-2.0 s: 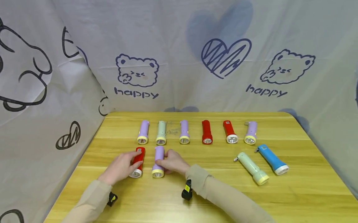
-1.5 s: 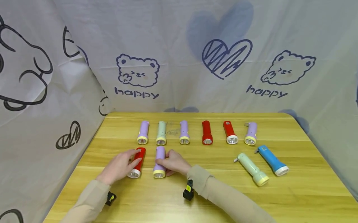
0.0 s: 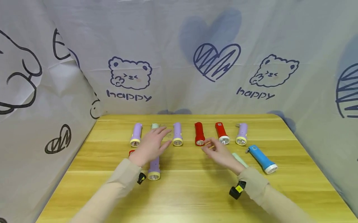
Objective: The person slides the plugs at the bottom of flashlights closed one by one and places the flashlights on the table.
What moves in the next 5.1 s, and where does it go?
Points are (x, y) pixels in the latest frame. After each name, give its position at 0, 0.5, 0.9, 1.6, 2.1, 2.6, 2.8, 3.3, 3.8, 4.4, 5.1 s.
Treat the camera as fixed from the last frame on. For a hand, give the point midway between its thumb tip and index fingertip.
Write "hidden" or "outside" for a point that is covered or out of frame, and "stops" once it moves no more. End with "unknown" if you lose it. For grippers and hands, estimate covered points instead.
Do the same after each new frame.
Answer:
pale green flashlight: (242, 164) (242, 164) (242, 164) (241, 167) (236, 167) (225, 157) (220, 153) (208, 146) (201, 146) stops
left hand: (171, 134) (197, 140) (207, 151) (210, 158) (205, 155) (199, 149) (195, 146) (189, 136) (186, 131) (190, 133) (190, 137)
right hand: (200, 144) (228, 141) (232, 153) (233, 165) (229, 164) (219, 156) (215, 152) (205, 145) (198, 145) stops

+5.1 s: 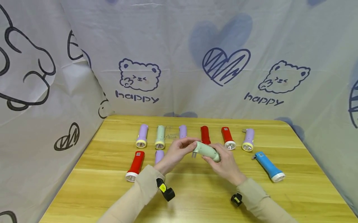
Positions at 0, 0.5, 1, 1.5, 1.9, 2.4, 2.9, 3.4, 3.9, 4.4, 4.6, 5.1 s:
pale green flashlight: (208, 152) (207, 153) (207, 153) (207, 154) (204, 155) (205, 155) (205, 156) (205, 157) (205, 157) (203, 159) (201, 162) (196, 167)
left hand: (197, 140) (198, 143) (199, 143) (198, 144) (195, 143) (194, 142) (195, 146) (196, 145) (195, 144) (193, 144) (192, 145) (190, 148)
right hand: (203, 150) (202, 151) (202, 151) (201, 152) (199, 154) (199, 154) (199, 155) (199, 155) (199, 156) (198, 158) (197, 161) (194, 165)

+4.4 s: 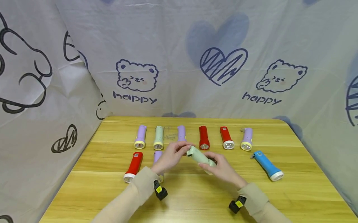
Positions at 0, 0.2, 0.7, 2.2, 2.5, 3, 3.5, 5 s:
pale green flashlight: (201, 159) (200, 162) (195, 168) (183, 165) (181, 165) (180, 167) (182, 168) (183, 172)
left hand: (191, 145) (191, 145) (188, 148) (164, 154) (164, 158) (163, 161) (163, 162) (163, 153)
right hand: (197, 158) (196, 161) (193, 166) (180, 163) (179, 164) (180, 166) (181, 167) (188, 165)

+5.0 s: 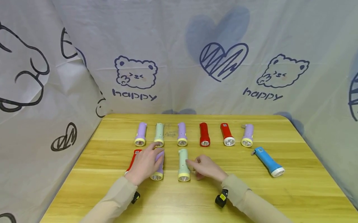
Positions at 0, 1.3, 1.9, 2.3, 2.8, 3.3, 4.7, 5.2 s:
blue flashlight: (269, 162) (269, 162) (269, 162) (266, 161) (264, 161) (259, 163) (217, 161) (211, 160)
left hand: (164, 150) (204, 148) (206, 150) (207, 151) (208, 152) (208, 153) (202, 144) (200, 139)
right hand: (189, 162) (253, 145) (259, 150) (257, 156) (256, 159) (253, 160) (210, 160) (205, 157)

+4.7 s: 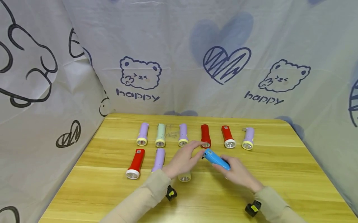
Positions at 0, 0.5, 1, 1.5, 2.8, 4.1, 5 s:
blue flashlight: (218, 161) (213, 160) (211, 159) (211, 158) (211, 155) (210, 159) (209, 158)
right hand: (211, 161) (206, 158) (204, 157) (205, 158) (204, 154) (202, 157) (203, 157)

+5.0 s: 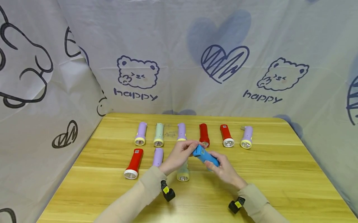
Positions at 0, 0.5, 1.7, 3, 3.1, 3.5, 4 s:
blue flashlight: (208, 157) (208, 159) (206, 161) (201, 167) (201, 167) (202, 167) (208, 161)
left hand: (200, 143) (200, 146) (200, 145) (196, 147) (196, 147) (194, 145) (190, 144)
right hand: (201, 156) (202, 156) (200, 158) (197, 166) (198, 166) (198, 167) (204, 159)

